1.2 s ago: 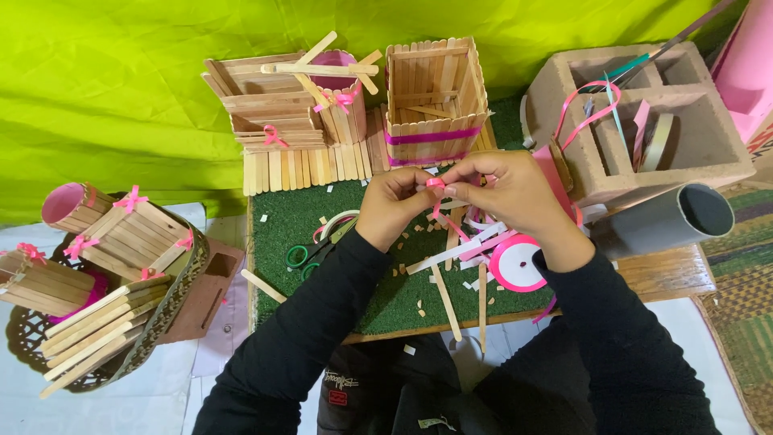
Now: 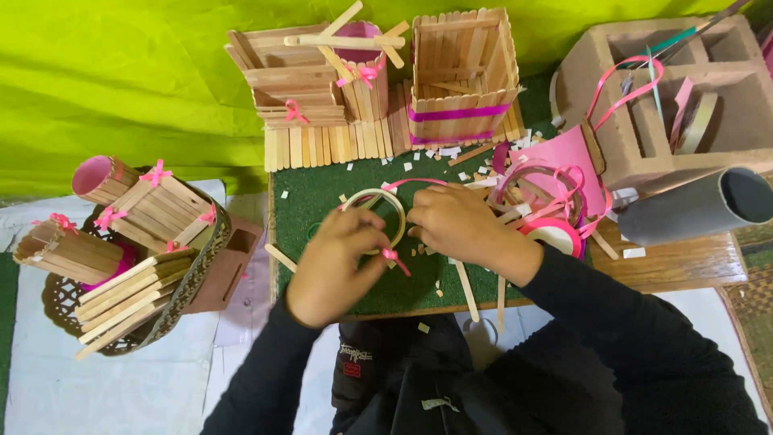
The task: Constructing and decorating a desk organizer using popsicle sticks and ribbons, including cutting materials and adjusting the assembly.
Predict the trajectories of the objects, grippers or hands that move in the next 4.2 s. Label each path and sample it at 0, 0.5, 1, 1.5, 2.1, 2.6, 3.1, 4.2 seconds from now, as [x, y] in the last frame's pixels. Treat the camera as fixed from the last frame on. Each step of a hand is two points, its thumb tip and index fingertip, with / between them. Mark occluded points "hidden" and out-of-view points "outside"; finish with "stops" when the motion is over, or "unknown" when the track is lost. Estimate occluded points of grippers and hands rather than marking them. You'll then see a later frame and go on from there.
small pink ribbon bow: [390, 256] [401, 254] [405, 254] [257, 271] [303, 282] [312, 283] [327, 262] [397, 223]
white tape roll: [374, 215] [373, 210] [379, 213] [273, 220] [313, 223] [286, 218] [339, 213] [403, 175]
green-handled scissors: [318, 230] [318, 230] [318, 230] [316, 230] [369, 217] [369, 228] [378, 232] [457, 207]
left hand: [383, 258]/[384, 253] [393, 248]/[395, 246] [396, 243]/[403, 242] [272, 263]/[272, 270] [309, 287]/[306, 273] [310, 267]/[313, 268] [331, 253]/[337, 260] [401, 215]/[402, 220]
right hand: [420, 225]/[421, 225] [418, 225]/[418, 227] [417, 224]/[413, 213] [346, 220]/[338, 214] [393, 225]/[395, 210] [393, 239]/[385, 234] [393, 236]/[395, 233] [466, 255]/[465, 202]

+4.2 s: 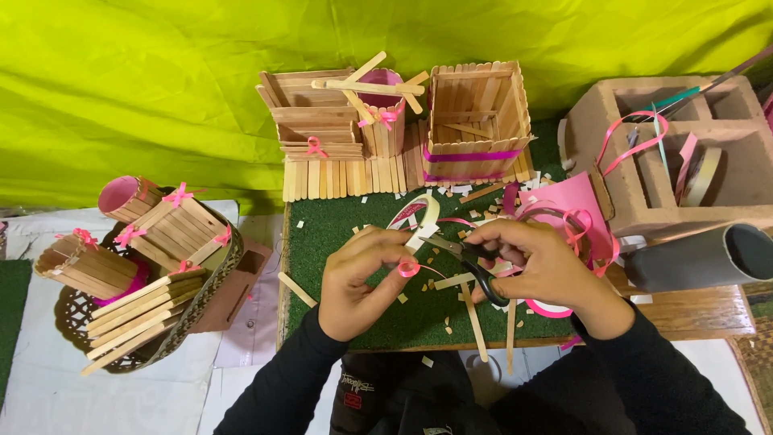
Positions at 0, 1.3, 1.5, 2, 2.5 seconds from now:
small pink ribbon bow: [408, 267] [404, 280] [408, 286] [417, 277] [413, 285]
white tape roll: [414, 221] [375, 243] [382, 252] hidden hidden
green-handled scissors: [466, 256] [505, 252] [496, 266] [474, 288] [454, 308]
left hand: [412, 260]/[413, 265] [405, 276]/[408, 278] [402, 279]/[407, 282] [425, 282]/[421, 281] [426, 285]/[421, 288]
right hand: [472, 298]/[472, 245] [501, 282]/[502, 254] [509, 279]/[509, 254] [496, 285]/[481, 267] [477, 322]/[469, 286]

